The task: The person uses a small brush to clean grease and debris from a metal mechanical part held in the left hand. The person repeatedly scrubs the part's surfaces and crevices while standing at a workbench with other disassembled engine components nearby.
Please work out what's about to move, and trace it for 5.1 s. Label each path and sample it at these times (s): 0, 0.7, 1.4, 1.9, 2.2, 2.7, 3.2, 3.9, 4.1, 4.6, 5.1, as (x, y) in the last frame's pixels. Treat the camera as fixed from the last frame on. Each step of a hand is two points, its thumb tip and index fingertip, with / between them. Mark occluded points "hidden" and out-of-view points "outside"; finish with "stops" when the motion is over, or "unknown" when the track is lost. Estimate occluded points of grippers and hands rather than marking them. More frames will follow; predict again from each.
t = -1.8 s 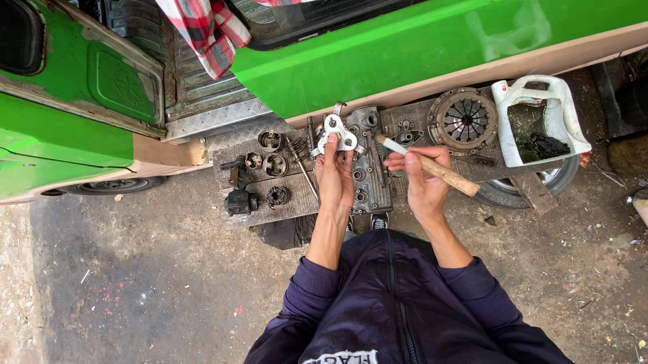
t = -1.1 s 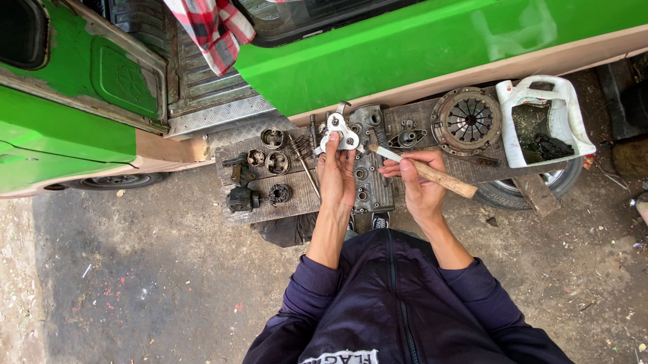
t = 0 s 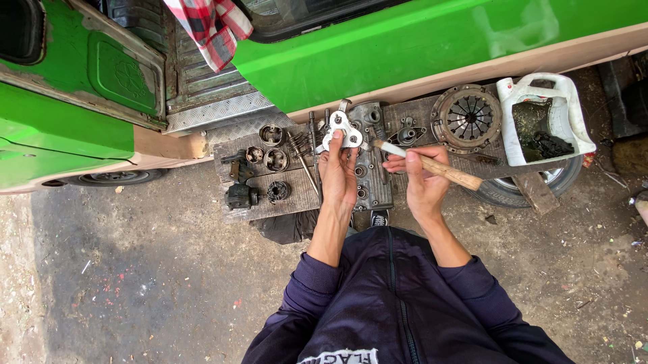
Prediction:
three-lobed metal part with hooked arms: (341, 132) (338, 128) (334, 133) (333, 128) (335, 131) (336, 139) (334, 134) (332, 131) (338, 133) (373, 152) (370, 147)
small wooden-handled brush: (427, 164) (420, 168) (434, 172) (429, 167) (434, 167) (433, 176) (423, 173) (437, 167) (438, 162) (424, 139) (433, 143)
left hand: (337, 136)/(341, 137) (331, 132)/(337, 131) (321, 133)/(334, 127) (320, 129)/(337, 126) (324, 133)/(340, 127) (325, 135)/(342, 130) (320, 133)/(340, 127) (320, 133)/(334, 124) (336, 135)/(340, 136) (380, 159)/(371, 147) (368, 152)/(357, 138)
right hand: (411, 154)/(414, 151) (407, 161)/(409, 156) (421, 160)/(422, 156) (416, 163)/(416, 156) (417, 160)/(421, 154) (418, 167)/(421, 159) (407, 170)/(410, 162) (424, 156)/(426, 152) (423, 151)/(416, 146) (412, 130)/(408, 124) (413, 129)/(419, 125)

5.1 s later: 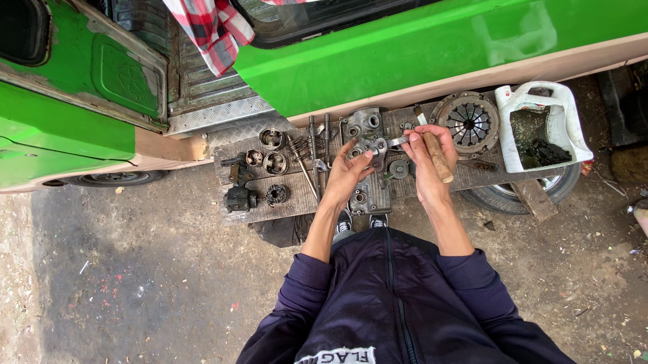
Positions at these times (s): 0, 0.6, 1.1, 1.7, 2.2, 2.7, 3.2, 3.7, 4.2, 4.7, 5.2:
three-lobed metal part with hooked arms: (371, 151) (366, 155) (364, 164) (373, 171) (374, 169) (375, 162) (372, 162) (364, 160) stops
small wooden-handled brush: (432, 148) (444, 157) (444, 154) (421, 148) (436, 146) (451, 141) (445, 144) (433, 142) (424, 142) (423, 141) (412, 144)
left hand: (369, 155)/(358, 141) (363, 164)/(370, 135) (352, 171)/(375, 154) (359, 178)/(375, 158) (364, 176)/(379, 162) (369, 171)/(367, 153) (373, 170)/(366, 158) (370, 165)/(364, 158) (370, 165)/(362, 156) (368, 164)/(368, 157) (366, 161)/(364, 157)
right hand: (414, 134)/(419, 129) (431, 144)/(424, 128) (437, 150)/(433, 149) (413, 149)/(411, 147) (426, 145)/(421, 143) (439, 136)/(432, 138) (434, 139)/(426, 141) (421, 139)/(419, 141) (417, 139)/(414, 141) (415, 139)/(411, 140) (405, 141)/(402, 141)

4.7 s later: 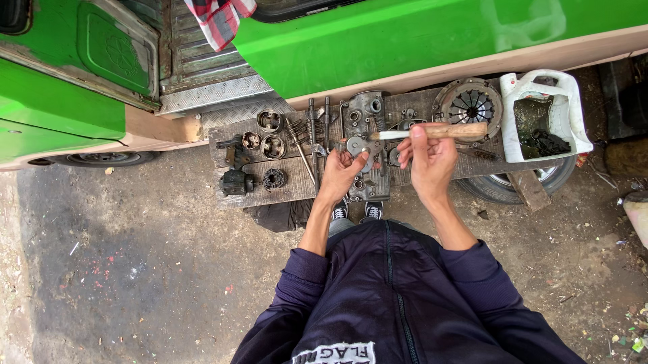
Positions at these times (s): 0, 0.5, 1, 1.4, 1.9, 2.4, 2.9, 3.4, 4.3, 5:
small wooden-handled brush: (427, 132) (416, 135) (420, 135) (428, 125) (414, 133) (439, 133) (429, 141) (425, 145) (412, 161) (399, 165)
left hand: (368, 155)/(369, 147) (366, 151)/(365, 147) (367, 153)/(367, 155) (363, 149)/(360, 148) (364, 151)/(363, 151) (357, 143)/(360, 145) (358, 144)/(360, 154) (362, 144)/(357, 146) (358, 141)/(353, 138) (359, 150)/(369, 149)
right hand: (419, 131)/(415, 131) (410, 132)/(406, 132) (409, 130)/(404, 129) (413, 125)/(414, 124) (406, 131)/(400, 132) (426, 127)/(426, 128) (415, 137)/(414, 137) (404, 141)/(406, 136) (398, 149)/(410, 145) (374, 155)/(382, 142)

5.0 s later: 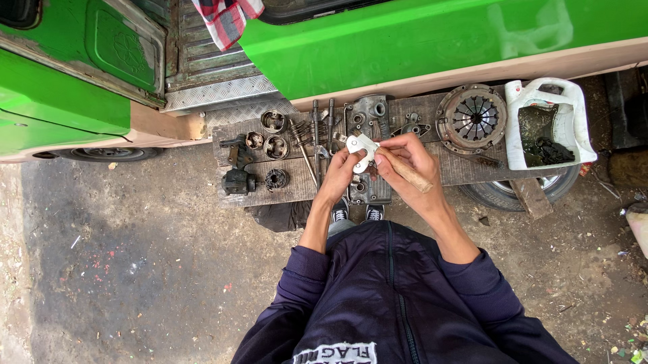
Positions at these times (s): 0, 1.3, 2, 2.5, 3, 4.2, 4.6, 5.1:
three-lobed metal part with hooked arms: (362, 151) (374, 170) (378, 167) (379, 167) (379, 168) (354, 127) (350, 125) (350, 123)
small wooden-handled brush: (401, 168) (413, 138) (430, 119) (423, 121) (434, 118) (412, 150) (408, 152) (415, 150)
left hand: (361, 152)/(371, 152) (370, 166)/(381, 176) (376, 167)/(384, 173) (379, 168)/(386, 173) (377, 168)/(385, 170) (364, 129)/(357, 101) (358, 131)/(350, 104) (351, 128)/(347, 109)
right hand: (377, 158)/(384, 145) (392, 142)/(393, 141) (412, 112)/(412, 126) (408, 113)/(408, 130) (416, 110)/(417, 120) (390, 149)/(393, 146) (389, 150)/(391, 147) (394, 150)/(398, 146)

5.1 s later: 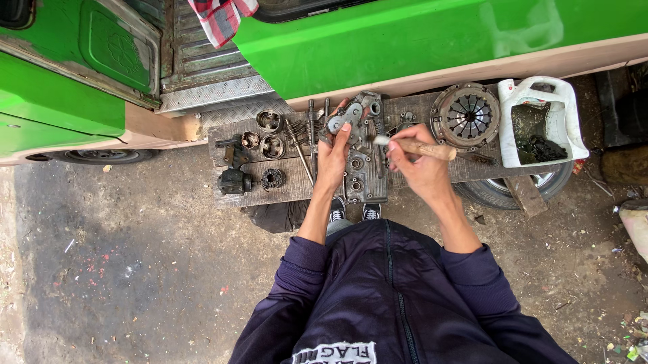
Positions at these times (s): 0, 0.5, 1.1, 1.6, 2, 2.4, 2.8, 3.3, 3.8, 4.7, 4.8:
small wooden-handled brush: (412, 146) (414, 143) (427, 136) (432, 135) (432, 136) (429, 144) (421, 143) (429, 135) (421, 142) (427, 139) (431, 142)
left hand: (348, 125)/(344, 107) (356, 127)/(365, 110) (353, 126)/(362, 108) (353, 127)/(363, 109) (352, 126)/(363, 112) (352, 128)/(362, 112) (351, 128)/(363, 113) (353, 127)/(364, 113) (351, 126)/(363, 109) stops
right hand: (392, 146)/(395, 142) (396, 148)/(395, 142) (409, 135)/(402, 137) (413, 135)/(410, 134) (414, 133)/(409, 134) (409, 139)/(406, 140) (404, 142)/(400, 142) (410, 133)/(407, 134) (403, 141)/(399, 142) (407, 137)/(408, 134) (412, 141)/(410, 139)

